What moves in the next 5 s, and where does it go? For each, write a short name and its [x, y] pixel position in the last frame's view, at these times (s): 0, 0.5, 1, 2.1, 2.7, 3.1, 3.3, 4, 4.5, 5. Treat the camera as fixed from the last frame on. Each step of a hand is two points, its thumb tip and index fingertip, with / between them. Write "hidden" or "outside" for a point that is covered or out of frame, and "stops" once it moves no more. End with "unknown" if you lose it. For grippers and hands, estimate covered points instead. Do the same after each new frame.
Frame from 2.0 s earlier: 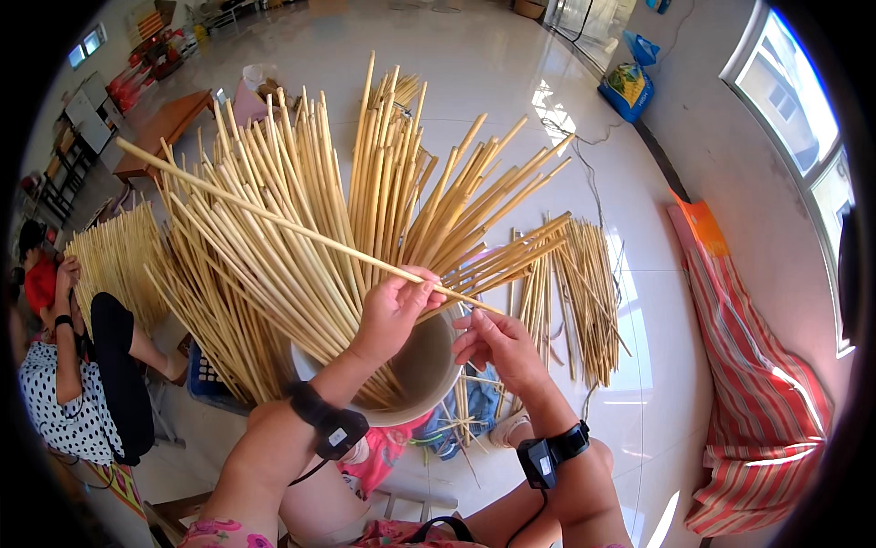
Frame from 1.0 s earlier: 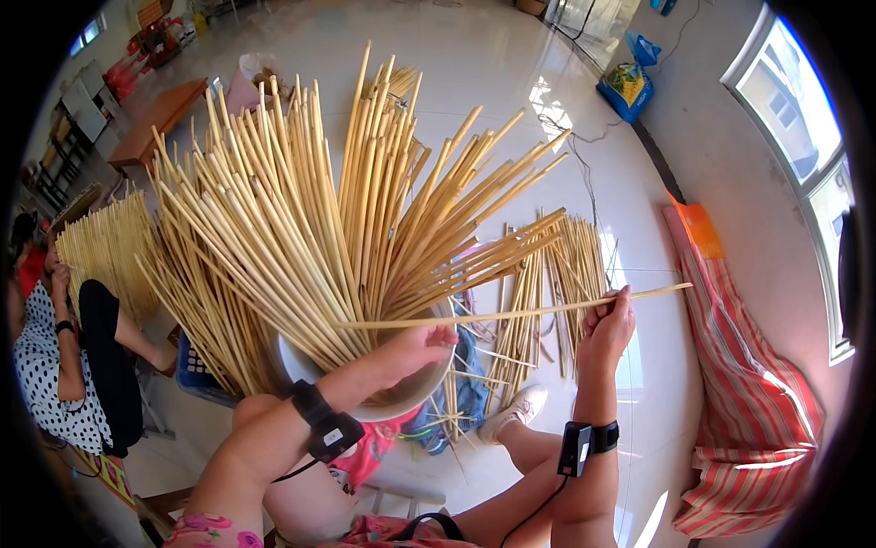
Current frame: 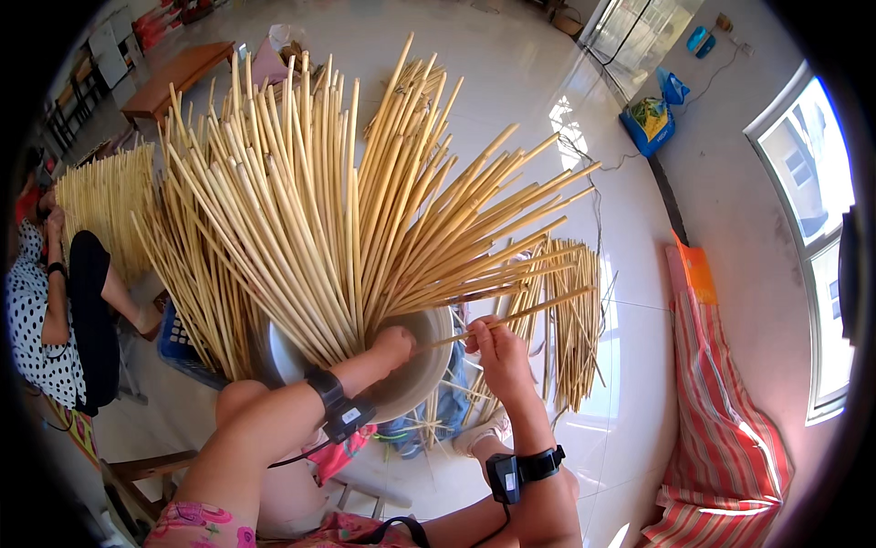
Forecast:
long yellow reed stalk: [502, 321] [547, 304] [594, 348] [554, 320] [598, 320] [578, 345] [570, 334] [571, 325] [577, 318] [549, 300]
left hand: [409, 336]/[413, 344] [461, 344]/[457, 341] [449, 352]/[444, 349] [440, 347]/[441, 344] [466, 347]/[463, 346] [436, 368]/[451, 373] [432, 357]/[439, 364] [421, 345]/[434, 338] [395, 349]/[391, 338] [445, 331]/[444, 335]
right hand: [480, 324]/[475, 330] [497, 316]/[487, 326] [670, 335]/[645, 343] [526, 325]/[519, 324] [597, 316]/[573, 325] [644, 324]/[626, 332] [622, 315]/[607, 324] [610, 313]/[595, 318] [514, 321]/[509, 319] [489, 328]/[480, 327]

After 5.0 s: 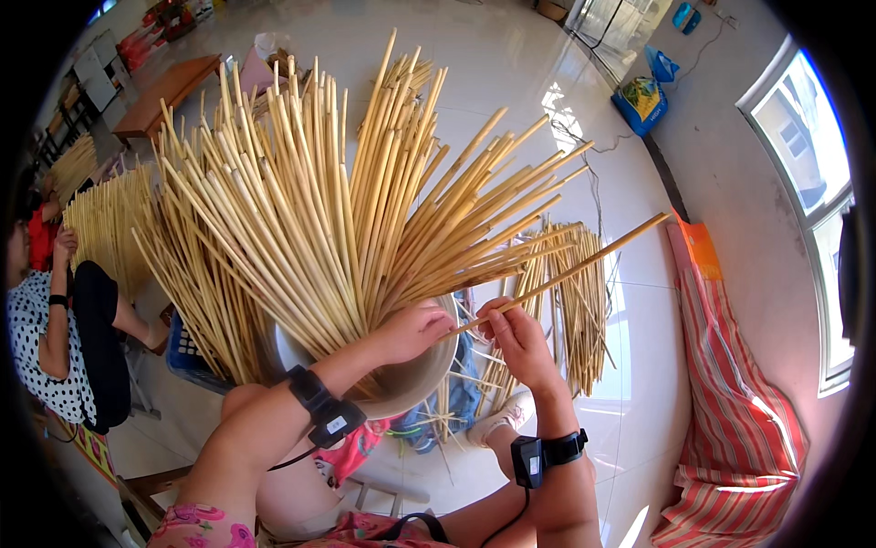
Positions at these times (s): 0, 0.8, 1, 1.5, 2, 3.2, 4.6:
long yellow reed stalk: [550, 284] [590, 319] [574, 322] [574, 315] [596, 296] [111, 216] hidden
left hand: [449, 322]/[449, 326] [439, 340]/[436, 349] [427, 341]/[436, 353] [417, 332]/[415, 337] [463, 359]/[467, 340] [178, 285]/[173, 283] [340, 255]/[317, 252]
right hand: [492, 315]/[484, 315] [651, 302]/[633, 310] [642, 303]/[628, 312] [635, 301]/[620, 310] [603, 291]/[582, 303] [575, 280]/[547, 287] [521, 279]/[501, 288]

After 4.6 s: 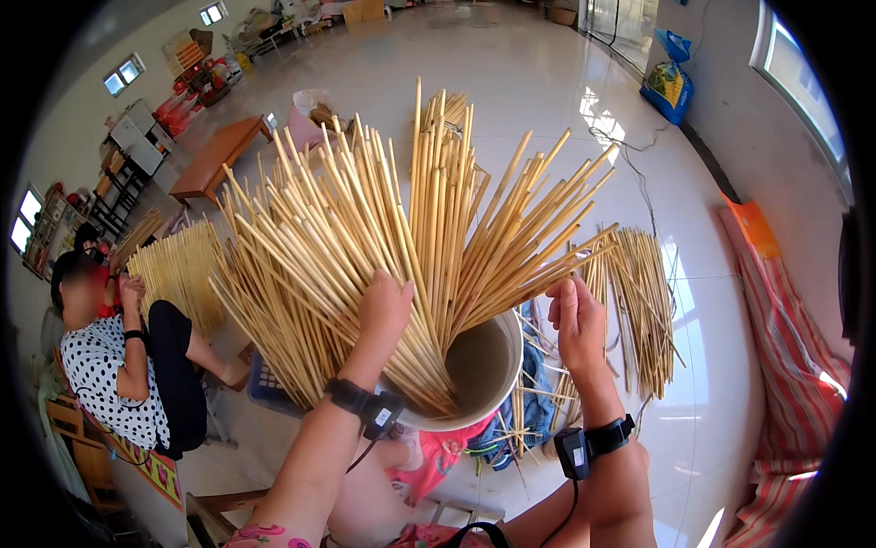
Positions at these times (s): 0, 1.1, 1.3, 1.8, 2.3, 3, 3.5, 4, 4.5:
long yellow reed stalk: hidden [374, 246] [382, 252] [526, 283] [603, 292] [625, 279] [641, 305] [641, 296] [633, 299]
left hand: [407, 284]/[386, 285] [390, 254]/[369, 244] [394, 253]/[380, 254] [502, 311]/[506, 303] [483, 344]/[471, 343] [515, 339]/[520, 341] [514, 358]/[526, 358] [533, 350]/[511, 371] [517, 357]/[527, 357]
right hand: [567, 282]/[551, 294] [547, 292]/[536, 308] [545, 292]/[535, 306] [496, 333]/[501, 330] [555, 309]/[555, 313] [573, 301]/[565, 309] [673, 282]/[656, 296] [647, 286]/[629, 301] [650, 284]/[633, 297]

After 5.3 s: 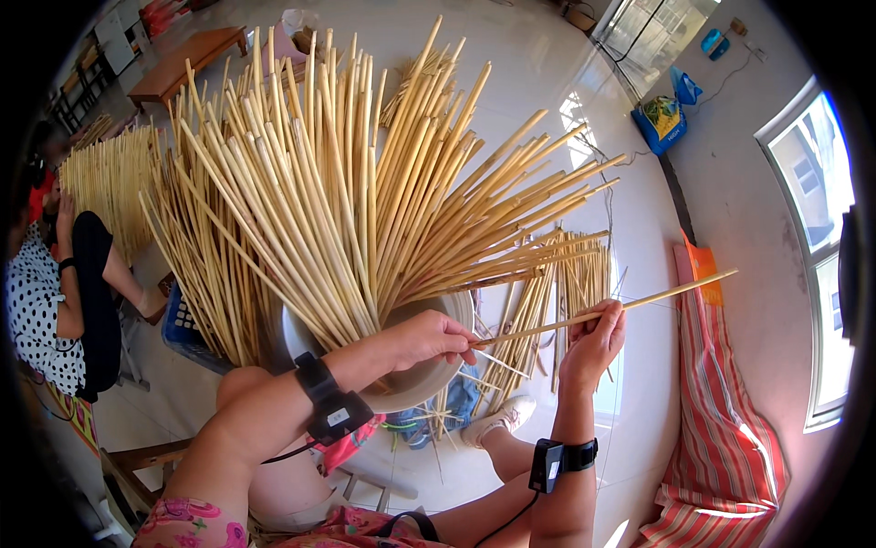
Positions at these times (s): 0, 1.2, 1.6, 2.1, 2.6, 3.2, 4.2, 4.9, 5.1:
long yellow reed stalk: [602, 312] [599, 312] [608, 313] [611, 309] [609, 308] [611, 308] [581, 305] [617, 282] [638, 314]
left hand: [466, 348]/[478, 349] [449, 343]/[469, 341] [463, 338]/[461, 350] [467, 343]/[474, 353] [466, 346]/[478, 354] [467, 340]/[473, 348] [412, 333]/[414, 338] [485, 333]/[479, 336] [480, 343]/[472, 345]
right hand: [622, 303]/[598, 313] [625, 302]/[606, 309] [626, 306]/[607, 313] [616, 304]/[597, 310] [618, 301]/[599, 309] [614, 302]/[592, 313] [501, 319]/[502, 315] [535, 308]/[522, 314] [639, 309]/[616, 316]

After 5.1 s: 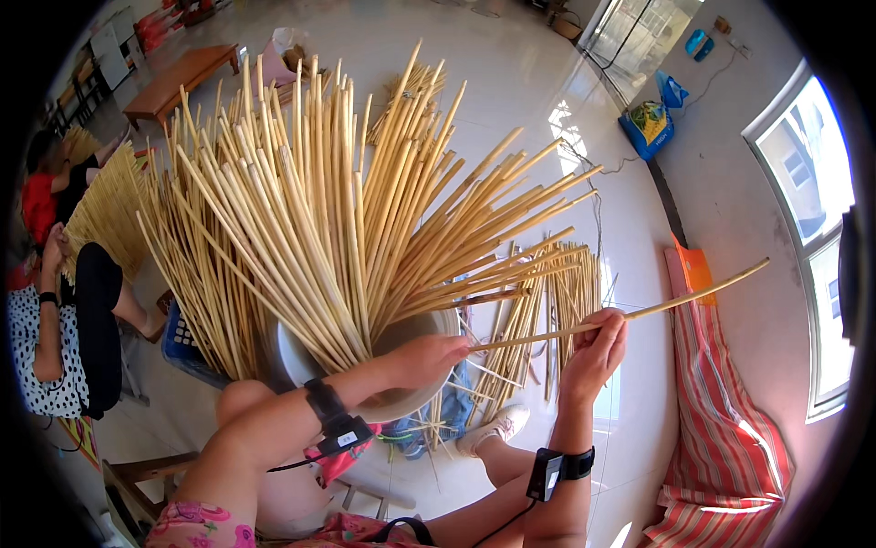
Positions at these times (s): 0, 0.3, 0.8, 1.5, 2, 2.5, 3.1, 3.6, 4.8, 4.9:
long yellow reed stalk: [619, 319] [599, 331] [592, 312] [587, 309] [586, 312] [547, 316] [615, 321] [595, 311] [584, 318] [590, 313]
left hand: [466, 354]/[459, 356] [443, 355]/[432, 365] [459, 345]/[441, 368] [459, 344]/[445, 364] [399, 341]/[395, 330] [424, 338]/[421, 344] [459, 346]/[462, 355] [459, 337]/[434, 352] [456, 357]/[470, 357] [454, 353]/[460, 356]
right hand: [619, 315]/[597, 322] [633, 318]/[615, 327] [589, 311]/[569, 315] [578, 306]/[559, 314] [538, 316]/[529, 321] [477, 336]/[472, 335] [615, 315]/[593, 324] [578, 311]/[555, 317] [603, 306]/[579, 319] [595, 305]/[570, 318]

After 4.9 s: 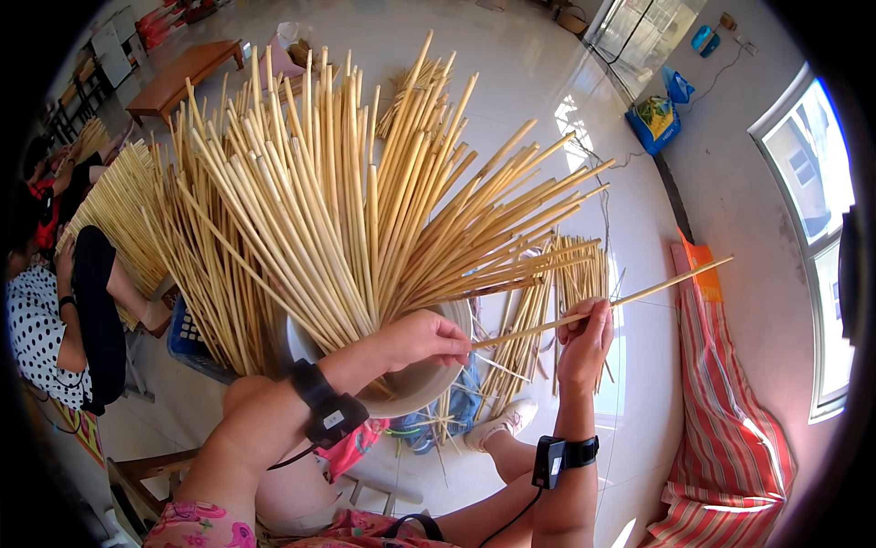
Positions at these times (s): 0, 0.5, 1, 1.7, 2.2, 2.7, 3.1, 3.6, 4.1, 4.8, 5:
long yellow reed stalk: [602, 308] [546, 329] [602, 306] [590, 271] [615, 325] [599, 315] [604, 286] [613, 345] [628, 336] [568, 295] [562, 286]
left hand: [466, 347]/[472, 350] [449, 356]/[473, 346] [468, 343]/[453, 352] [494, 319]/[488, 350] [483, 360]/[462, 374] [473, 357]/[483, 357] [501, 335]/[491, 356] [445, 356]/[434, 364] [415, 338]/[410, 307] [443, 340]/[446, 334] [465, 343]/[464, 337]
right hand: [607, 300]/[582, 313] [615, 299]/[596, 313] [598, 299]/[578, 312] [515, 307]/[500, 324] [636, 310]/[610, 324] [604, 306]/[587, 317] [538, 313]/[520, 326] [663, 330]/[644, 339] [606, 327]/[584, 333] [498, 318]/[490, 324] [475, 322]/[469, 323]

